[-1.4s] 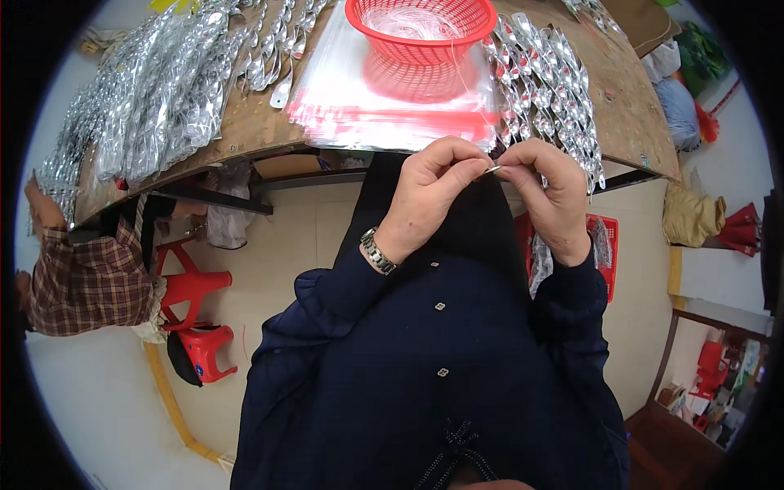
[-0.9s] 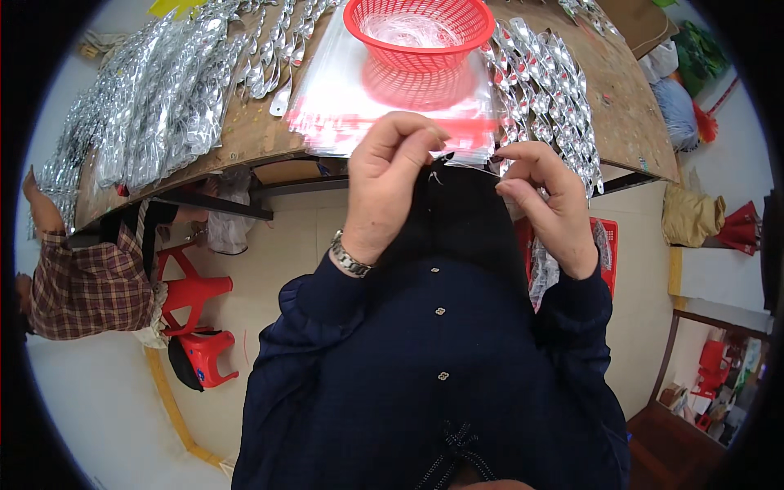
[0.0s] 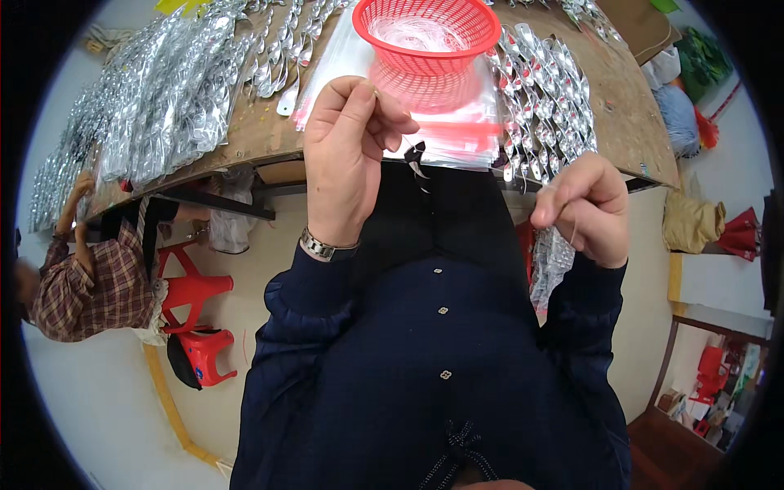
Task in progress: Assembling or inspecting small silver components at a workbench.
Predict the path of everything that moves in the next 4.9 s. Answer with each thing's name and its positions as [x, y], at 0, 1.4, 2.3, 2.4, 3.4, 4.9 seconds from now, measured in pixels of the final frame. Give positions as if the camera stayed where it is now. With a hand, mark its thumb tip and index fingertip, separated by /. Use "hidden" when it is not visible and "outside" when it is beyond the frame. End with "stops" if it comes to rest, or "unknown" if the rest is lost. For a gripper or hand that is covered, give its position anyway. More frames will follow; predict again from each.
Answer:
thin clear string: [472, 157] [456, 130] [449, 135] [449, 135] [458, 127] [471, 118]
left hand: [359, 87]/[374, 90] [444, 120]/[445, 105] [439, 121]/[437, 104] [438, 121]/[436, 104] [444, 128]/[455, 125] [455, 125]/[469, 118]
right hand: [565, 212]/[561, 203] [467, 135]/[463, 134] [459, 138]/[453, 131] [460, 136]/[455, 133] [465, 140]/[456, 107] [484, 115]/[474, 110]

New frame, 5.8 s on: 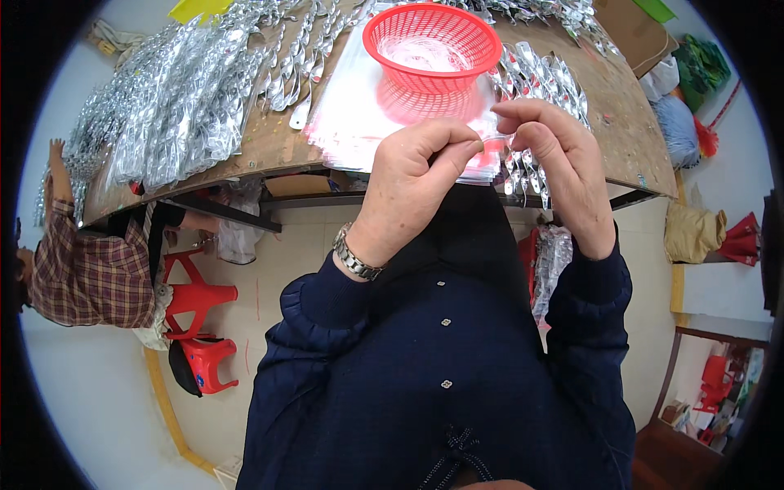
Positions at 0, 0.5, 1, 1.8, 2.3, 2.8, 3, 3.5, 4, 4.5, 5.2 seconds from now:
twisted silver spiral rod: hidden hidden [426, 205] [422, 204] [420, 205] [427, 204] [429, 204] [435, 204] [442, 202] hidden hidden
thin clear string: [495, 138] [492, 141] [487, 139] [481, 140] [479, 143] [477, 149] [480, 148] [496, 142] [499, 130] [496, 143] [490, 167]
left hand: [471, 145]/[475, 143] [474, 149]/[477, 146] [467, 142]/[473, 144] [459, 146]/[465, 148] [456, 146]/[464, 144] [461, 153]/[466, 150] [462, 154]/[467, 148] [466, 149]/[473, 145] [468, 144]/[475, 139] [479, 158]/[488, 155] [482, 163]/[488, 168]
right hand: [528, 123]/[503, 110] [518, 131]/[501, 130] [513, 130]/[495, 130] [507, 135]/[503, 142] [514, 124]/[491, 128] [493, 143]/[486, 154] [498, 143]/[492, 153] [521, 141]/[510, 146] [540, 140]/[531, 142] [508, 170]/[511, 165] [497, 191]/[499, 185]

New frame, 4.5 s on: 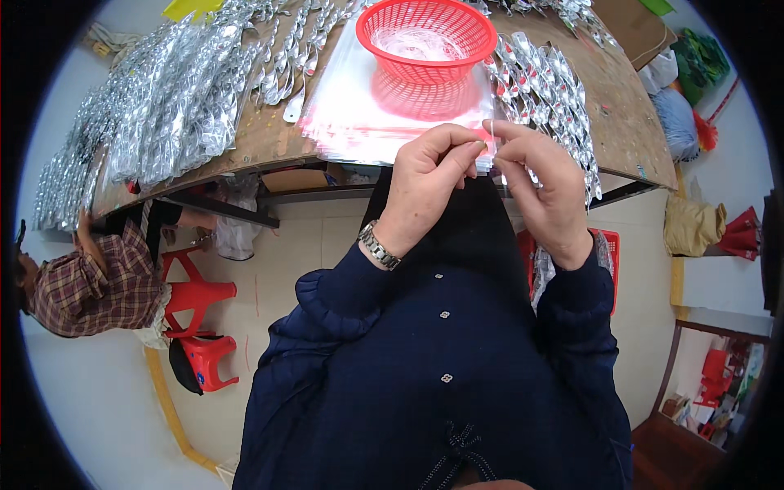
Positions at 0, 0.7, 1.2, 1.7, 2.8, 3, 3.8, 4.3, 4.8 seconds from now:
thin clear string: [492, 132] [486, 156] [487, 158] [492, 161] [491, 161] stops
left hand: [475, 147]/[484, 144] [478, 153]/[485, 157] [471, 155]/[482, 159] [483, 167]/[493, 172] [482, 166]/[490, 170] [482, 167]/[489, 169] [481, 162]/[488, 164] stops
right hand: [505, 159]/[507, 154] [494, 181]/[496, 174] [501, 165]/[502, 164] stops

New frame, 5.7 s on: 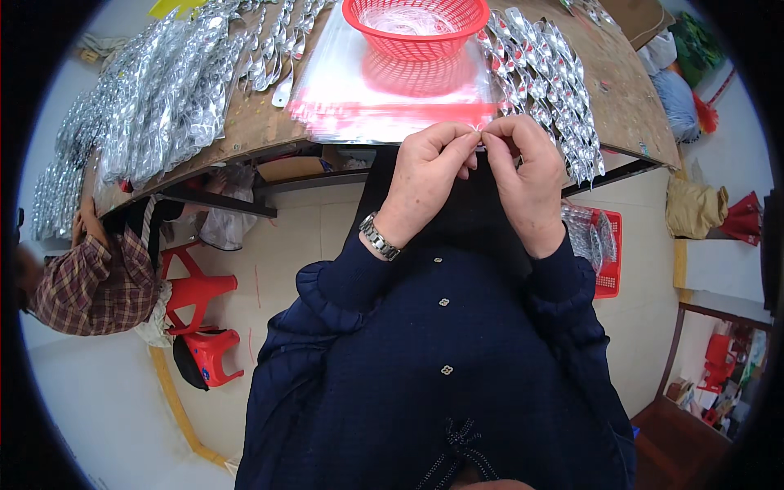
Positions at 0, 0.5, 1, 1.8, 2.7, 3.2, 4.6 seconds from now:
thin clear string: [479, 130] [479, 130] [480, 131] [530, 124] [545, 125] [535, 141] [547, 128]
left hand: [472, 138]/[481, 142] [472, 135]/[481, 143] [471, 137]/[482, 141] [448, 136]/[455, 147] [486, 159]/[492, 167] [498, 173]/[503, 182] [493, 141]/[498, 149]
right hand: [494, 138]/[495, 133] [490, 134]/[483, 136] [488, 135]/[488, 138] [634, 103]/[625, 107] [622, 82]/[617, 88] [586, 86]/[583, 93] [625, 82]/[619, 90]

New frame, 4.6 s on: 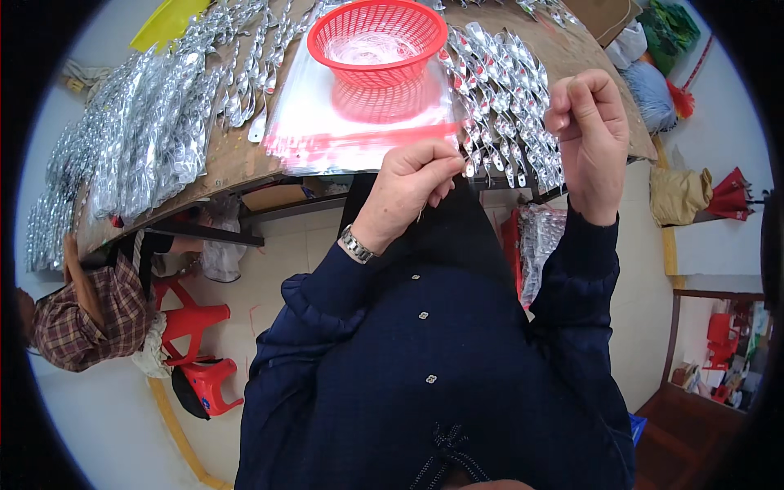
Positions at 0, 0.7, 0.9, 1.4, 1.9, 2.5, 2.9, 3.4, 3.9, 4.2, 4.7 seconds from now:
twisted silver spiral rod: [421, 213] [424, 189] [434, 183] [479, 185] [504, 133] [504, 114] hidden hidden hidden hidden hidden
twisted silver spiral rod: [271, 81] [271, 81] [271, 81] [271, 81] [271, 81] [271, 81] [271, 81] [275, 61] [274, 64] [382, 110] [385, 171]
thin clear string: [505, 142] [473, 137] [431, 107] [474, 58] hidden hidden hidden hidden hidden hidden hidden
left hand: [455, 161]/[462, 167] [437, 163]/[444, 135] [443, 125]/[451, 94] [479, 68]/[485, 57] [457, 149]/[462, 133] [424, 160]/[434, 151] [336, 121]/[335, 109] [269, 103]/[260, 111] [248, 115]/[250, 119] [279, 145]/[278, 139] [329, 171]/[312, 135]
right hand: [579, 85]/[574, 94] [528, 127]/[525, 123] [497, 160]/[493, 145] [489, 169]/[491, 166] [495, 75]/[498, 83] [490, 63]/[493, 63] [504, 77]/[508, 78] [482, 137]/[484, 133] [449, 178]/[452, 170] [453, 165]/[450, 144] [431, 196]/[434, 185]

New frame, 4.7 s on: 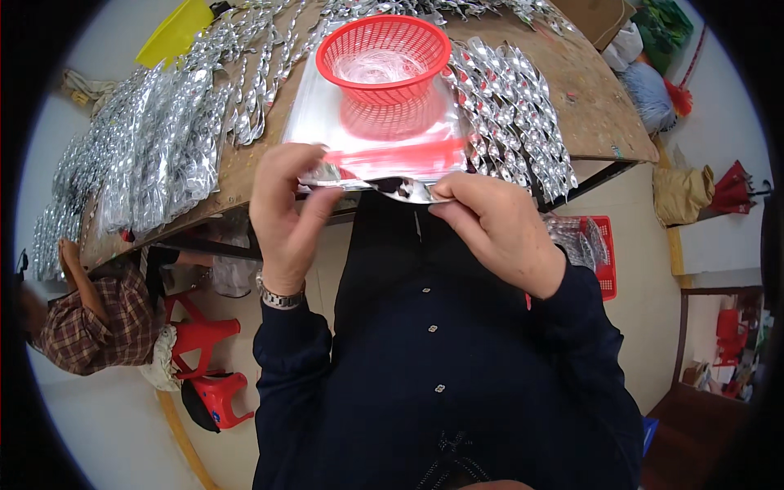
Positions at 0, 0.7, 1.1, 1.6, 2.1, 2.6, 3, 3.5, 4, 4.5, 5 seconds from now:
twisted silver spiral rod: [398, 189] [354, 188] [358, 186] [359, 186] [356, 186] [366, 183] [386, 187] [394, 193] [397, 196] stops
thin clear string: hidden hidden hidden hidden [377, 70] [385, 67] [394, 123] [414, 164] [424, 151] [416, 154] [423, 156]
left hand: [344, 189]/[328, 155] [330, 154]/[350, 146] [347, 150]/[363, 148] [352, 155]/[370, 153] [348, 154]/[366, 149] [361, 137]/[376, 128] [370, 124]/[392, 121] [395, 136]/[404, 138] [398, 139]/[408, 148] [391, 142]/[402, 147] [402, 150]/[414, 159]
right hand: [442, 211]/[444, 200] [444, 126]/[441, 114] [407, 58]/[410, 55] [373, 67]/[384, 63] [375, 61]/[384, 60] [392, 49]/[396, 57] [415, 133]/[419, 136] [429, 179]/[434, 175] [445, 162]/[447, 162] [439, 167]/[441, 166] [438, 160]/[442, 158]

